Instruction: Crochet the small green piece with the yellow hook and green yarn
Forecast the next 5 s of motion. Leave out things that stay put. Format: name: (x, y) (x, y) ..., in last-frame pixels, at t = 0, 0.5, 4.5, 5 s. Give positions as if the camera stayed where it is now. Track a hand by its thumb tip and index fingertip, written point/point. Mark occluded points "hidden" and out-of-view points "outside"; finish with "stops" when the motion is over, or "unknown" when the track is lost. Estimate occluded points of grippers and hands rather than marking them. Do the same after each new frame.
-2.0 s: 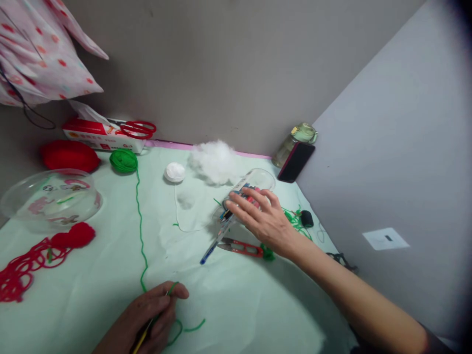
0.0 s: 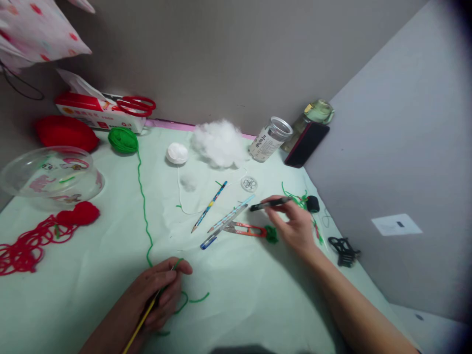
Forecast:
yellow crochet hook: (140, 325) (149, 313) hidden hidden
black pen: (268, 204) (277, 209) hidden hidden
right hand: (269, 207)/(269, 203) (276, 208)/(282, 181) unknown

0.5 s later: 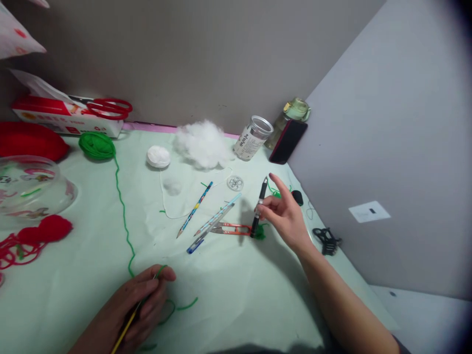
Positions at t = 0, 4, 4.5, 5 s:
yellow crochet hook: (125, 329) hidden hidden outside
clear and blue pens: (211, 226) (211, 226) (211, 226) (205, 235)

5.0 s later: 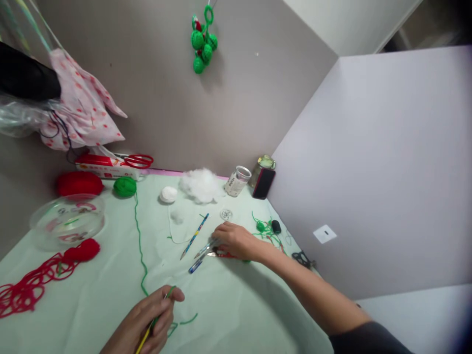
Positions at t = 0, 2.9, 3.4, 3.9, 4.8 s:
yellow crochet hook: (145, 338) hidden (143, 352) outside outside
clear and blue pens: (204, 255) (248, 169) stops
right hand: (220, 245)/(214, 241) (236, 199)/(234, 202) unknown

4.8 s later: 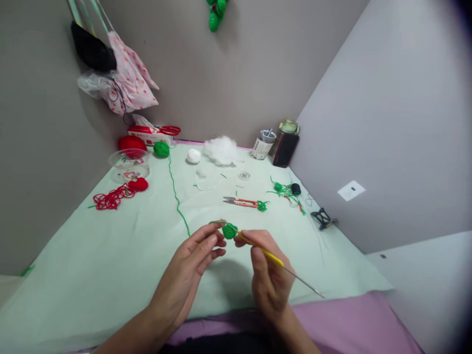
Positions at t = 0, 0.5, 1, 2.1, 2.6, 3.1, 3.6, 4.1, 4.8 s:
yellow crochet hook: (271, 258) (261, 263) (246, 291) (270, 245) (269, 235) (278, 262) (279, 252) (264, 244) (274, 248)
small green crochet piece: (229, 231) (220, 244) (222, 246) (228, 251) (226, 252) (221, 253) (227, 252) (228, 251) (232, 256)
left hand: (219, 228)/(224, 225) (225, 242)/(222, 220) (226, 243)/(219, 219) (230, 242)/(230, 222) (231, 245)/(229, 227) (227, 250)/(229, 234) (230, 243)/(230, 226) (234, 248)/(233, 227) (238, 259)/(224, 223)
right hand: (253, 247)/(241, 235) (234, 250)/(227, 241) (229, 257)/(220, 246) (252, 240)/(241, 241) (257, 232)/(245, 239) (248, 257)/(235, 254) (255, 246)/(243, 245) (248, 240)/(237, 239) (252, 249)/(242, 244)

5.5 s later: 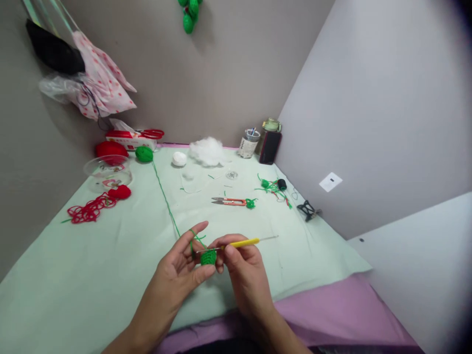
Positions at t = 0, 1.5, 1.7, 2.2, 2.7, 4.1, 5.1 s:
yellow crochet hook: (244, 243) (244, 247) (244, 243) (249, 253) (246, 243) (243, 249) (247, 243)
left hand: (217, 256)/(207, 222) (208, 250)/(206, 223) (205, 251)/(211, 226) (217, 256)/(211, 227) (213, 249)/(207, 219) (212, 248)/(205, 223) (214, 253)/(211, 225)

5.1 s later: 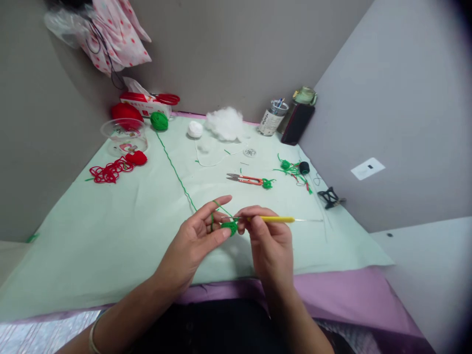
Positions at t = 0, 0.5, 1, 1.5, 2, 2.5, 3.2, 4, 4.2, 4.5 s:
yellow crochet hook: (275, 219) (283, 216) (281, 259) (275, 228) (288, 222) (277, 212) (292, 226) (288, 223) (294, 228) (281, 250)
small green crochet piece: (230, 228) (225, 227) (222, 227) (229, 227) (222, 222) (229, 228) (222, 223) (226, 227) stops
left hand: (236, 224)/(232, 197) (230, 223)/(229, 199) (226, 226)/(229, 213) (235, 221)/(231, 195) (233, 220)/(232, 201) (232, 222)/(233, 203) (228, 216)/(228, 198) (230, 223)/(230, 201) stops
right hand: (250, 215)/(240, 214) (260, 214)/(247, 220) (246, 240)/(229, 236) (250, 221)/(237, 222) (257, 219)/(247, 220) (262, 210)/(248, 217) (262, 221)/(249, 223) (259, 223)/(243, 224) (263, 226)/(249, 226) (244, 237)/(230, 232)

